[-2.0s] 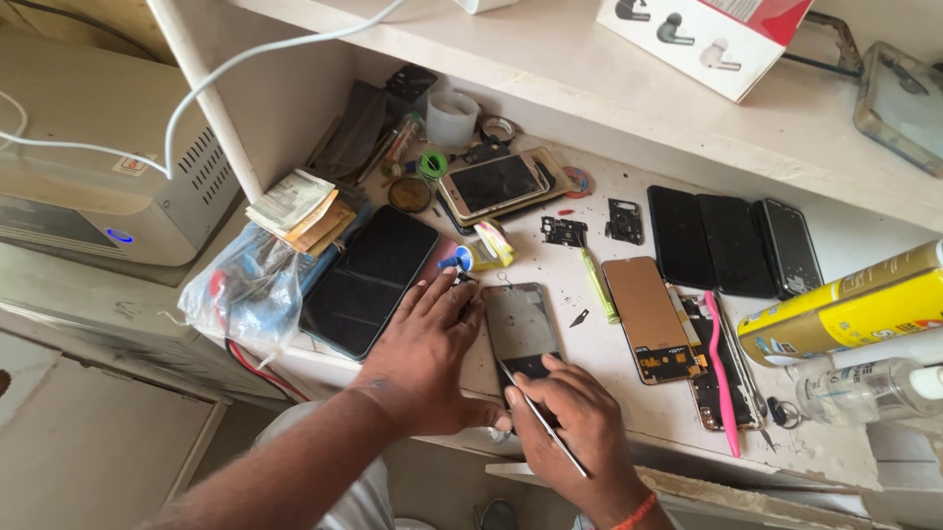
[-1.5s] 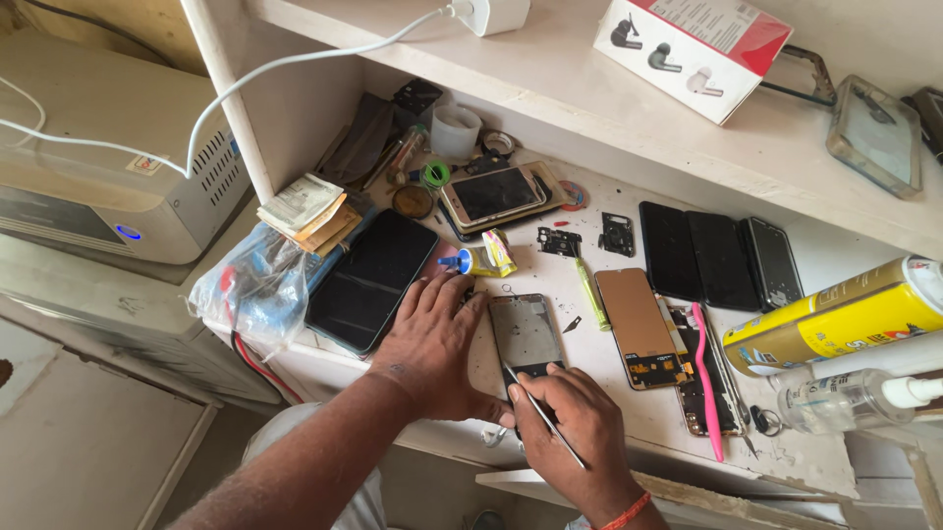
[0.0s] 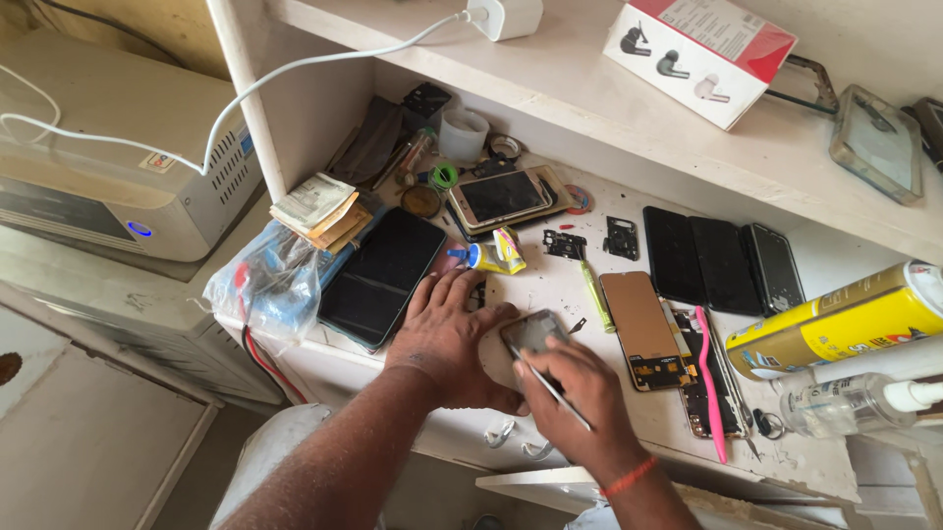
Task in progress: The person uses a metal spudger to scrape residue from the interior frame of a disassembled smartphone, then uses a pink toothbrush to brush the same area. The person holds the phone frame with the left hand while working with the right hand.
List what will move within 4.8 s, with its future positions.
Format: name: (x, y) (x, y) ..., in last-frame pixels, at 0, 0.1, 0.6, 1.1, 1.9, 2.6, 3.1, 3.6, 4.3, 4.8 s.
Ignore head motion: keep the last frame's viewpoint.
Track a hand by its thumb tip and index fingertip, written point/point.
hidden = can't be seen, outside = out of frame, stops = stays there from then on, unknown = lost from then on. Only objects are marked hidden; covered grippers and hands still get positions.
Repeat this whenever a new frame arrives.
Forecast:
thin metal spudger: (550, 387) (549, 395) (549, 372) (539, 363) (628, 463) (598, 502) (611, 477) (606, 453) (582, 448) (614, 478)
grey and black smartphone frame: (545, 353) (545, 354) (552, 366) (546, 363) (555, 374) stops
left hand: (517, 417)/(512, 311) (517, 416)/(516, 313) (526, 397)/(520, 307) (521, 396)/(519, 306) (517, 356)/(524, 309) stops
right hand: (520, 366)/(525, 356) (519, 373)/(525, 363) (517, 360)/(520, 350) (509, 355)/(514, 345) (581, 452)/(580, 439) (562, 465)/(569, 449) (571, 452)/(572, 432) (568, 430)/(569, 427) (555, 431)/(559, 415) (577, 458)/(576, 434)

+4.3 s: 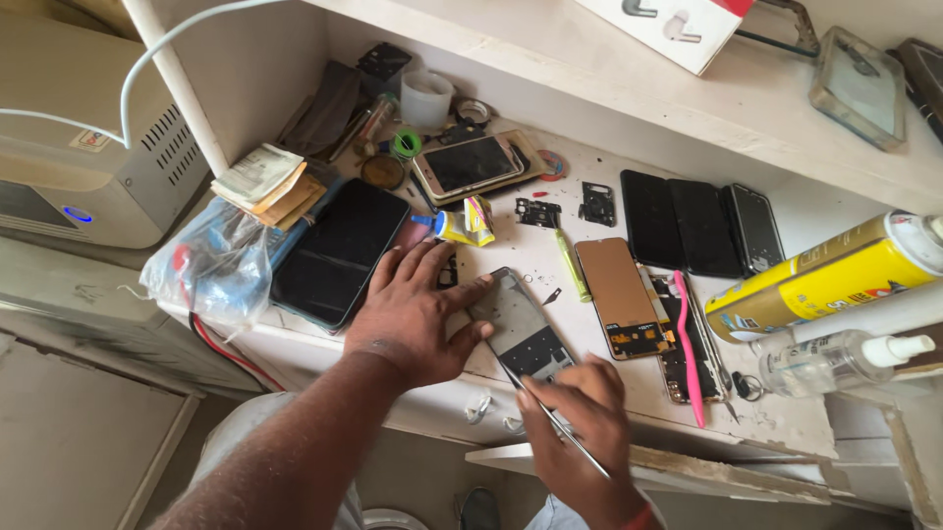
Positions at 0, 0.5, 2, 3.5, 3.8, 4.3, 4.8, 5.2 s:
thin metal spudger: (556, 421) (589, 449) (529, 311) (628, 417) (612, 403) (620, 424) (580, 425) (620, 460)
grey and black smartphone frame: (526, 337) (528, 341) (522, 345) (545, 329) (544, 329) (536, 329) (521, 334) (519, 337)
left hand: (489, 332)/(490, 278) (487, 330)/(488, 278) (483, 347)/(490, 268) (485, 317)/(490, 282) (484, 318)/(490, 282) (483, 318)/(480, 283) (489, 329)/(472, 282) (487, 326)/(470, 281)
right hand: (528, 405)/(532, 389) (552, 431)/(550, 407) (490, 307)/(490, 306) (586, 400)/(586, 387) (575, 389)/(574, 379) (581, 413)/(577, 396) (540, 404)/(540, 387) (580, 434)/(577, 413)

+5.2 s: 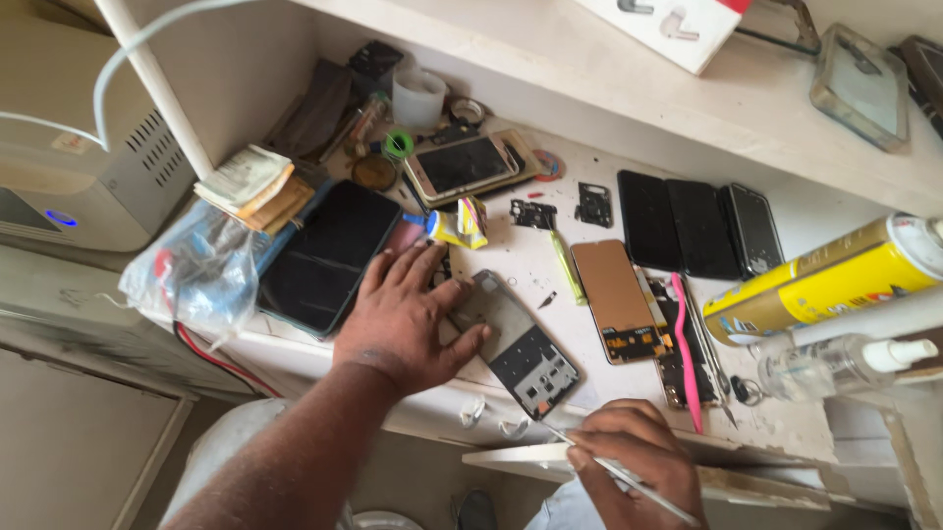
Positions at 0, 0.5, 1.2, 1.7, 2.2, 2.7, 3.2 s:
thin metal spudger: (619, 473) (612, 430) (584, 351) (588, 369) (617, 318) (582, 349) (578, 356)
grey and black smartphone frame: (514, 344) (515, 344) (514, 334) (530, 324) (541, 312) (521, 338) (520, 332)
left hand: (481, 333)/(464, 286) (456, 313)/(464, 281) (450, 308)/(441, 251) (435, 314)/(434, 245) (442, 303)/(432, 282) (450, 321)/(431, 284) (481, 363)/(461, 328)
right hand: (578, 445)/(574, 423) (592, 418)/(588, 407) (537, 361)/(562, 346) (568, 364)/(584, 356) (581, 349)/(595, 348) (559, 355)/(572, 368) (556, 354)/(582, 386)

